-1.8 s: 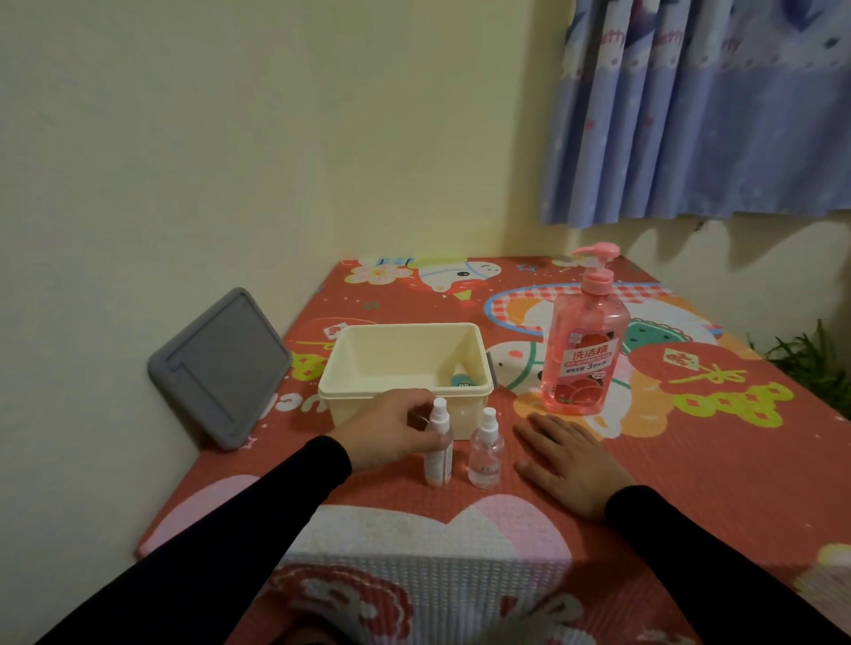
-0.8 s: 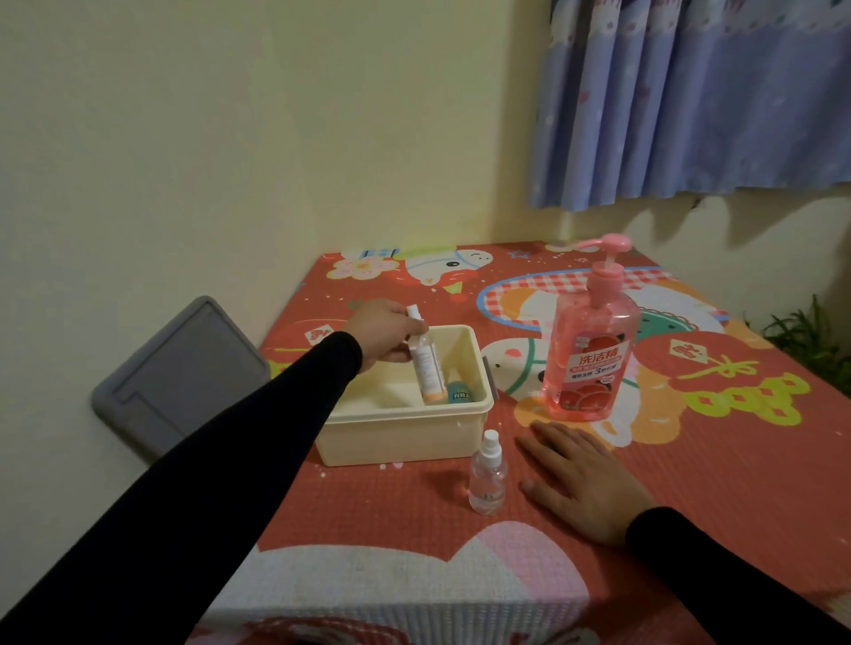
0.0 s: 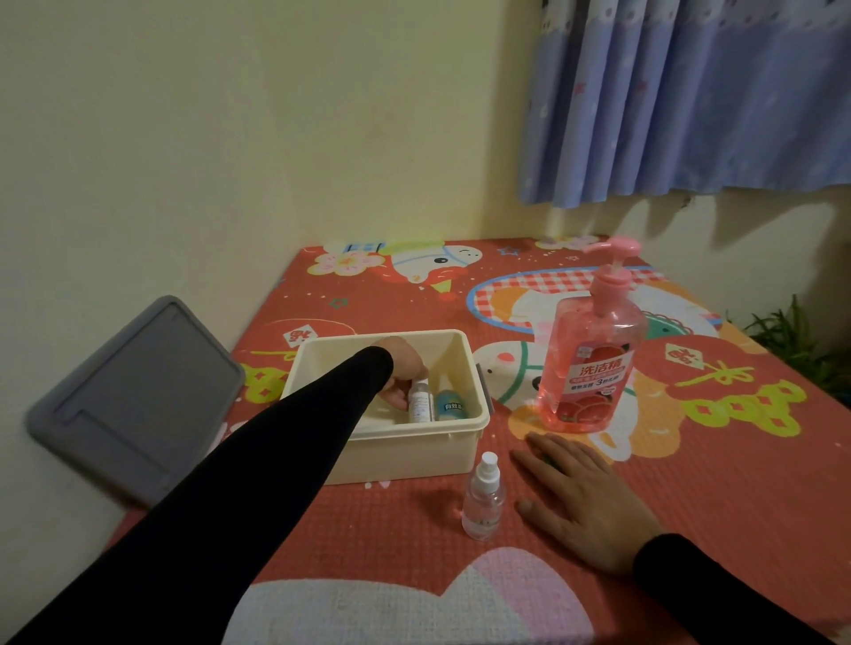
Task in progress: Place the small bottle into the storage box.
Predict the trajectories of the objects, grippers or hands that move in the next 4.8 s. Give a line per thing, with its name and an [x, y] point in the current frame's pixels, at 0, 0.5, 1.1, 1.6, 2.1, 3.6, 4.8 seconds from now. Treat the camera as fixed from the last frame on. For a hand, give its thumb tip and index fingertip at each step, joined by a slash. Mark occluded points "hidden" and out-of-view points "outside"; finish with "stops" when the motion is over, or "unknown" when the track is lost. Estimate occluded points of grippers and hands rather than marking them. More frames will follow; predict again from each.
small clear spray bottle: [484, 497] [484, 497] [484, 497] [482, 498] [463, 400] [395, 406] [391, 404]
left hand: [422, 377]/[419, 386] [415, 375]/[413, 386] [473, 379]/[472, 376] [502, 484]/[493, 472] [466, 386]/[462, 363] [398, 380]/[390, 395] [331, 327]/[329, 339]

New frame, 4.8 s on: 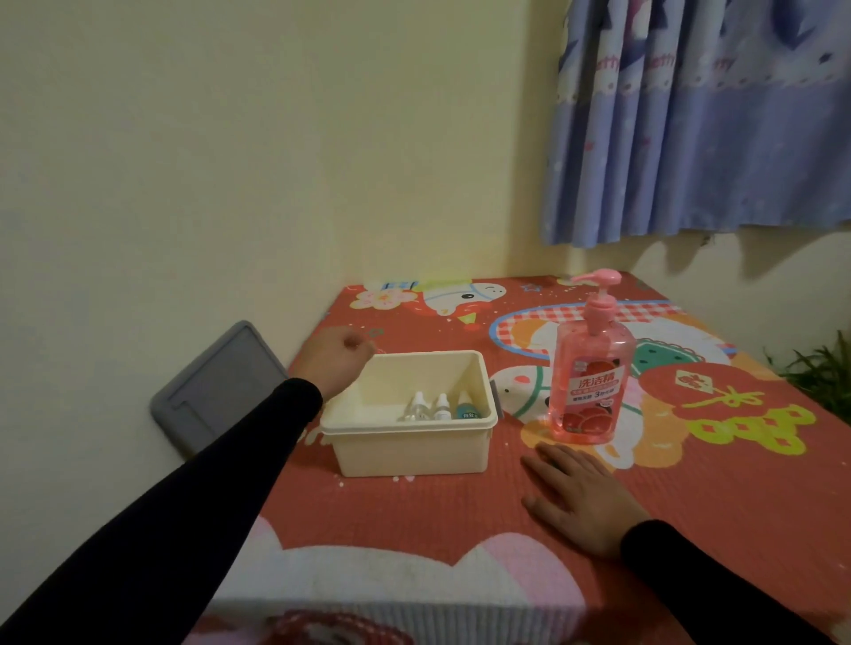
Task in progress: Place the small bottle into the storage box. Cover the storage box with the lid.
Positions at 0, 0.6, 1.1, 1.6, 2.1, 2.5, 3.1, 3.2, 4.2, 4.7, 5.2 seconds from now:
gray plastic lid: [223, 394] [223, 394] [222, 407] [249, 349] [379, 328] [405, 353] [407, 385] [408, 386] stops
left hand: [367, 342]/[365, 352] [231, 415]/[208, 425] [211, 451]/[195, 457] [206, 380]/[212, 379] [286, 334]/[308, 331] [325, 345]/[335, 329] [338, 385]/[354, 367] [340, 385]/[353, 374] [393, 381]/[371, 356] [365, 374]/[342, 405] [366, 371]/[325, 379]
right hand: [532, 496]/[521, 447] [484, 513]/[472, 459] [472, 498]/[470, 455] [475, 385]/[478, 368] [463, 309]/[456, 304] [470, 347]/[470, 327] [470, 375]/[461, 386] [470, 375]/[465, 395] [423, 379]/[451, 363] [442, 377]/[498, 380] [443, 374]/[479, 395]

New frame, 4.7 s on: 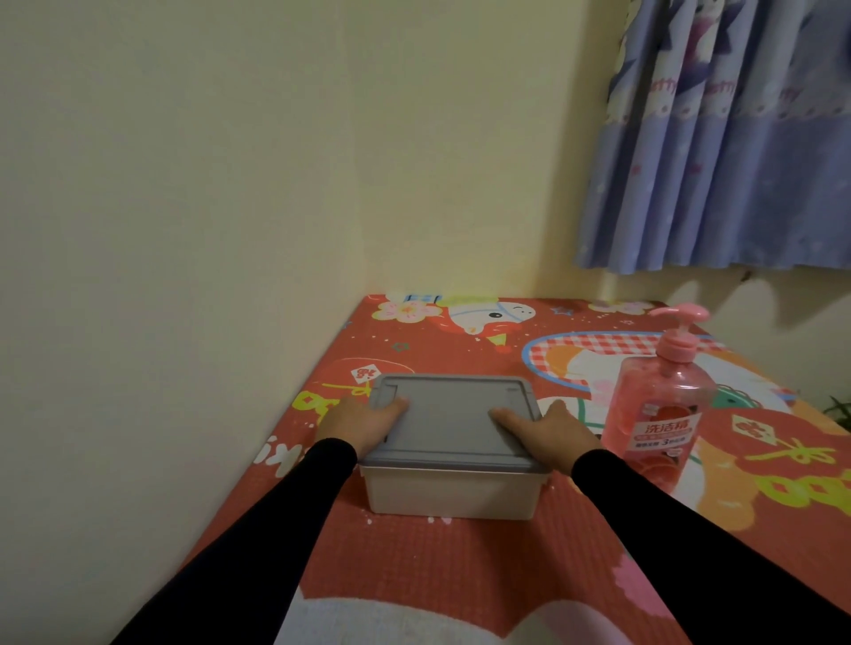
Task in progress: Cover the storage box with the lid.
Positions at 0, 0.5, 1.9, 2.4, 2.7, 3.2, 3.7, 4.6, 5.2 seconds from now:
gray plastic lid: [452, 420] [452, 420] [453, 419] [459, 378] [455, 358] [457, 342] stops
cream storage box: [452, 469] [452, 469] [453, 466] [458, 417] [454, 392] [455, 372] stops
left hand: [404, 398]/[375, 430] [405, 394]/[358, 398] [412, 498]/[388, 420] [423, 440]/[403, 385] [418, 411]/[403, 371] [423, 390]/[408, 352] [420, 396]/[405, 355] [461, 447]/[437, 410] [456, 447]/[435, 416]
right hand: [492, 409]/[546, 414] [492, 406]/[527, 430] [493, 502]/[524, 429] [489, 446]/[522, 392] [481, 415]/[514, 368] [480, 397]/[507, 355] [485, 403]/[509, 359] [609, 465]/[639, 471] [604, 426]/[678, 406]

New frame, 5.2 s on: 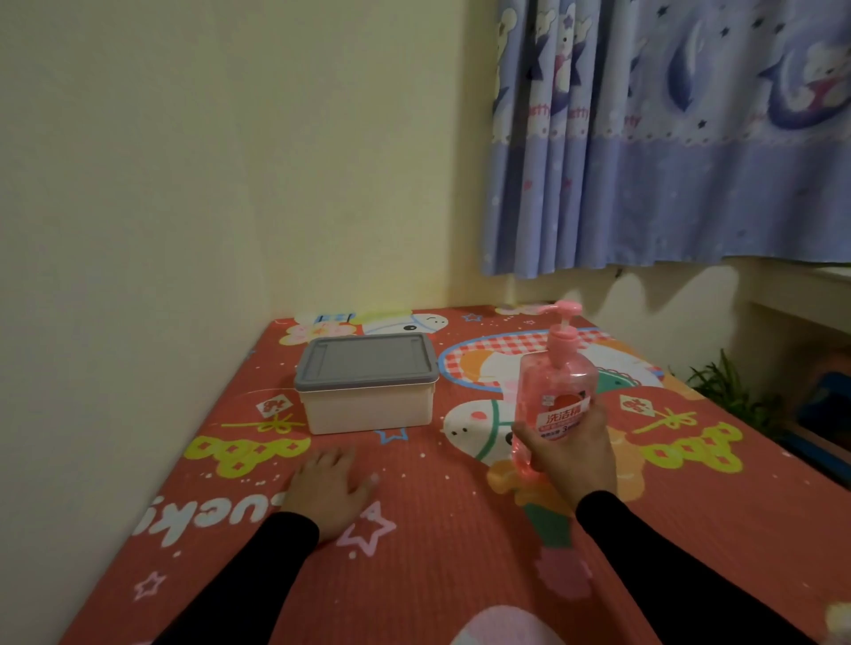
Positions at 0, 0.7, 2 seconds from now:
pink dish soap pump bottle: [555, 403] [507, 363] [472, 345]
right hand: [512, 424]/[573, 394] [471, 383]/[521, 363] [438, 360]/[488, 346]

